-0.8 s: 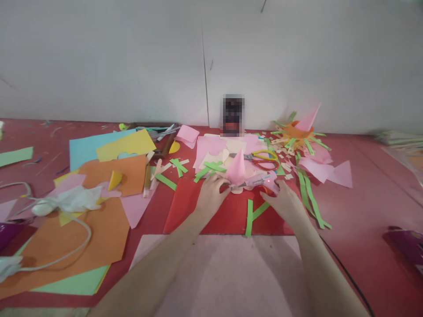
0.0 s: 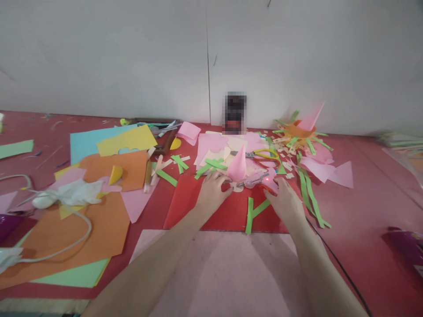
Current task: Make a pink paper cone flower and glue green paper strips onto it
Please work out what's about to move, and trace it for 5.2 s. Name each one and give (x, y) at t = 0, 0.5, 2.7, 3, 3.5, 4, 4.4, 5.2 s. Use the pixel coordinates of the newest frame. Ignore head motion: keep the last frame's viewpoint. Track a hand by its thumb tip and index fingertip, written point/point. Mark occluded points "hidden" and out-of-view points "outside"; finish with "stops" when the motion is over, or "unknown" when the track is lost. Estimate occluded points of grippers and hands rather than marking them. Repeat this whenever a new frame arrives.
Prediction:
pink hot glue gun: (262, 178) (264, 179) hidden (315, 181) stops
green paper strip: (260, 208) (260, 208) (260, 208) (260, 208) (258, 209) (253, 194) (252, 197) (256, 191)
left hand: (230, 187)/(231, 183) (230, 187)/(231, 184) (229, 186)/(232, 186) (251, 214)/(250, 212) (251, 217)/(251, 213) (238, 191)/(240, 199) (244, 192)/(241, 197) (246, 201)/(243, 199)

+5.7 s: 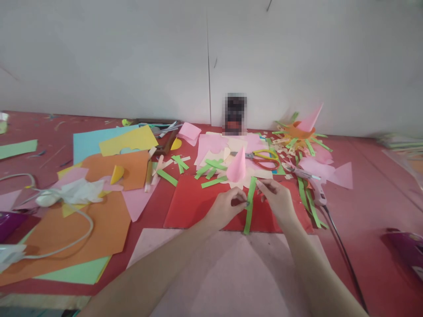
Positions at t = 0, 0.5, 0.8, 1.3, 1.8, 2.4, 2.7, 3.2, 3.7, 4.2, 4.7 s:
green paper strip: (251, 192) (249, 196) (244, 193) (239, 198) stops
left hand: (246, 205)/(245, 203) (243, 200)/(243, 200) (229, 188)/(232, 187) (230, 190)/(233, 189) (230, 190)/(233, 189) (235, 193)/(234, 186) (235, 195)/(236, 186) (236, 196)/(233, 189) (238, 199)/(233, 190) (238, 198)/(233, 189) (240, 207)/(233, 192)
right hand: (257, 183)/(256, 185) (255, 183)/(254, 185) (251, 181)/(250, 184) (242, 183)/(242, 187) (241, 183)/(241, 186) (243, 182)/(245, 186) (245, 181)/(247, 185) (243, 184)/(241, 192) (242, 185)/(239, 190) (246, 180)/(242, 186) (244, 185)/(244, 193)

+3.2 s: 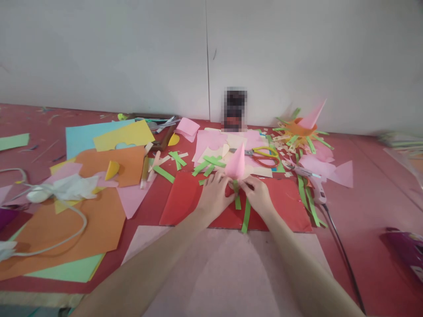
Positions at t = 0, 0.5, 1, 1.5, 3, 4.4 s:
left hand: (234, 194)/(232, 186) (236, 197)/(232, 188) (236, 195)/(231, 187) (238, 205)/(231, 190) (238, 204)/(232, 190) (234, 190)/(239, 187)
right hand: (241, 182)/(240, 190) (241, 182)/(237, 188) (244, 178)/(240, 184) (242, 183)/(242, 191) (240, 181)/(237, 189) (259, 174)/(253, 175)

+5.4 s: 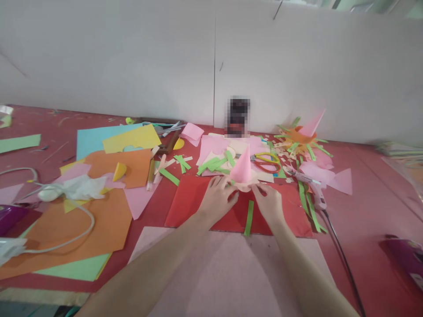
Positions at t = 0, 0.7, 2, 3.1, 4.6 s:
pink hot glue gun: (313, 185) (313, 185) (310, 183) (306, 170) hidden
left hand: (235, 193)/(238, 191) (210, 173)/(212, 165) (215, 176)/(214, 170) (232, 192)/(240, 190) (240, 199)/(241, 198)
right hand: (254, 186)/(250, 188) (290, 180)/(285, 182) (301, 188)/(315, 188) (297, 177)/(307, 178) unknown

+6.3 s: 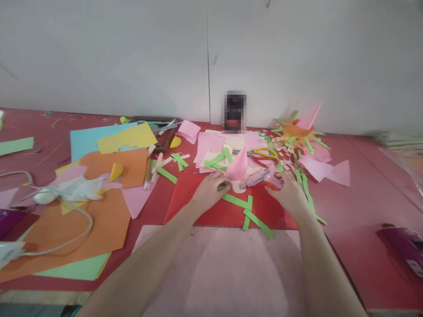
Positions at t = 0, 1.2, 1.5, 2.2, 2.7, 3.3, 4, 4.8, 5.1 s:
pink hot glue gun: (264, 177) (287, 172) (292, 173) (307, 177) stops
green paper strip: (237, 201) (237, 201) (238, 199) (247, 184) (250, 178) (244, 188) (242, 198) stops
left hand: (229, 187)/(231, 186) (235, 204)/(229, 197) (232, 200)/(227, 196) (239, 190)/(230, 189) (234, 187)/(233, 195) (239, 193)/(240, 197) (229, 186)/(231, 188) stops
right hand: (266, 185)/(273, 178) (285, 181)/(295, 176) unknown

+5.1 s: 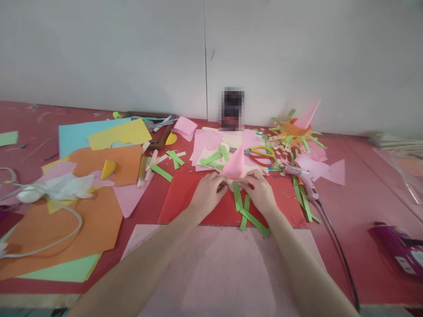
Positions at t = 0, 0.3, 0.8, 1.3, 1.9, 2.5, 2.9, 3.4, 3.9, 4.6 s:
left hand: (225, 187)/(228, 187) (225, 187)/(228, 186) (233, 194)/(234, 190) (234, 193)/(234, 183) (235, 194)/(235, 182) (238, 197)/(236, 189) (237, 197)/(238, 189) (237, 196)/(236, 189) (233, 192)/(234, 185) (225, 186)/(221, 174)
right hand: (241, 182)/(238, 183) (241, 182)/(238, 183) (241, 182)/(238, 184) (241, 182)/(240, 183) (241, 180)/(237, 182) (242, 180)/(237, 182) (242, 180)/(237, 183) (242, 180)/(237, 183) (249, 176)/(246, 175) (251, 176)/(248, 169)

